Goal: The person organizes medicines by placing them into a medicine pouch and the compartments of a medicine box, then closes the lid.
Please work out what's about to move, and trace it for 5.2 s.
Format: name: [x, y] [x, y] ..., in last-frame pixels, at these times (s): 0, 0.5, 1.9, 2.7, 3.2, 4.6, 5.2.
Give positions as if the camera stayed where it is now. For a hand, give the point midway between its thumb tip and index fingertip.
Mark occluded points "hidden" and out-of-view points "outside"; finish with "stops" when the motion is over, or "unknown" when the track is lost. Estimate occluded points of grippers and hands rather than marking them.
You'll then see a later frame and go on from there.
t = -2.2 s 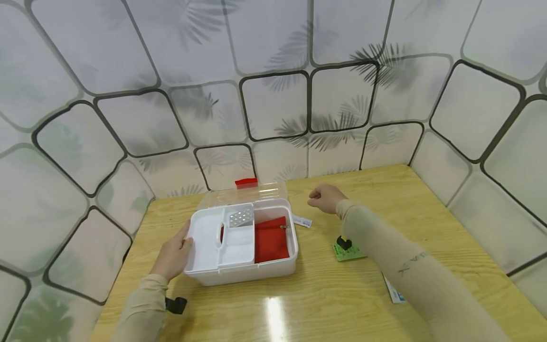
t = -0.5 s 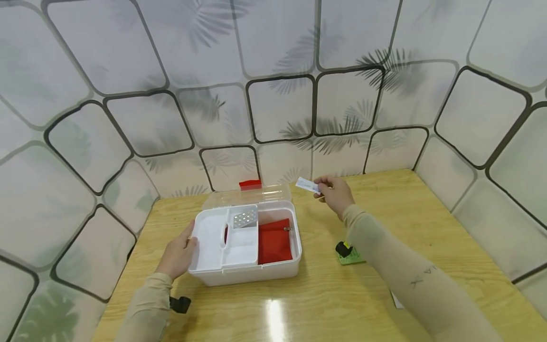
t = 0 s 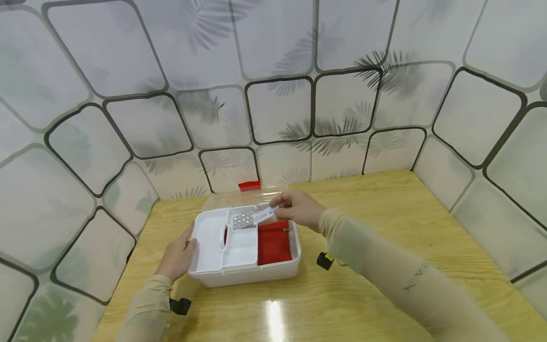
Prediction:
small narrow white medicine sachet: [264, 215] [251, 235] [242, 235] [277, 243] stops
white and blue wipe packet: [397, 294] [397, 294] [397, 294] [397, 294] [397, 294] [388, 246] [386, 226]
right hand: [272, 210] [255, 232] [252, 232] [271, 220] [382, 255] [387, 241] [384, 231]

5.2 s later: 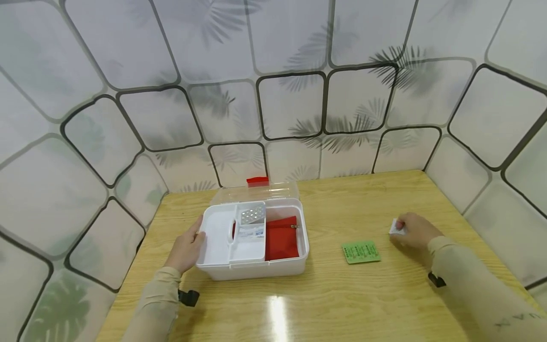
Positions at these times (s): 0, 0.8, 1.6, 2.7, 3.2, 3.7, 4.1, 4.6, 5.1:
white first aid box with clear hinged lid: [253, 238] [280, 245] [291, 243] stops
white and blue wipe packet: [397, 227] [311, 225] [287, 257] stops
green capsule blister pack: [361, 252] [361, 252] [361, 252] [365, 251] [367, 242] [313, 230] [272, 236] [252, 238] [253, 248]
left hand: [202, 222] [227, 226] [238, 227] [238, 227] [237, 229] [260, 232] [265, 231] [249, 225] [242, 214]
right hand: [394, 232] [318, 229] [290, 265] [367, 249] [372, 243] [321, 233] [282, 250] [335, 208] [338, 200]

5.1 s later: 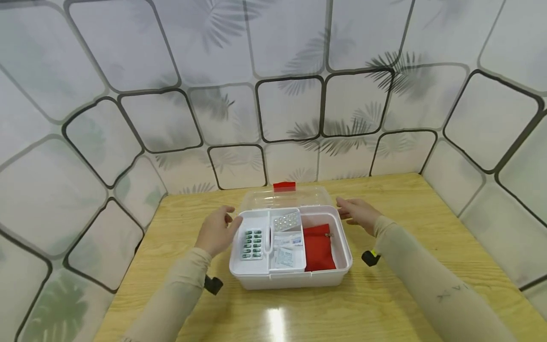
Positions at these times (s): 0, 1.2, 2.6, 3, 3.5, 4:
white first aid box with clear hinged lid: [291, 245] [287, 245] [285, 247] [285, 250] [289, 226] [290, 215]
left hand: [240, 215] [239, 196] [264, 254] [265, 263] [271, 236] [278, 226]
right hand: [336, 202] [327, 191] [301, 257] [300, 268] [307, 240] [304, 226]

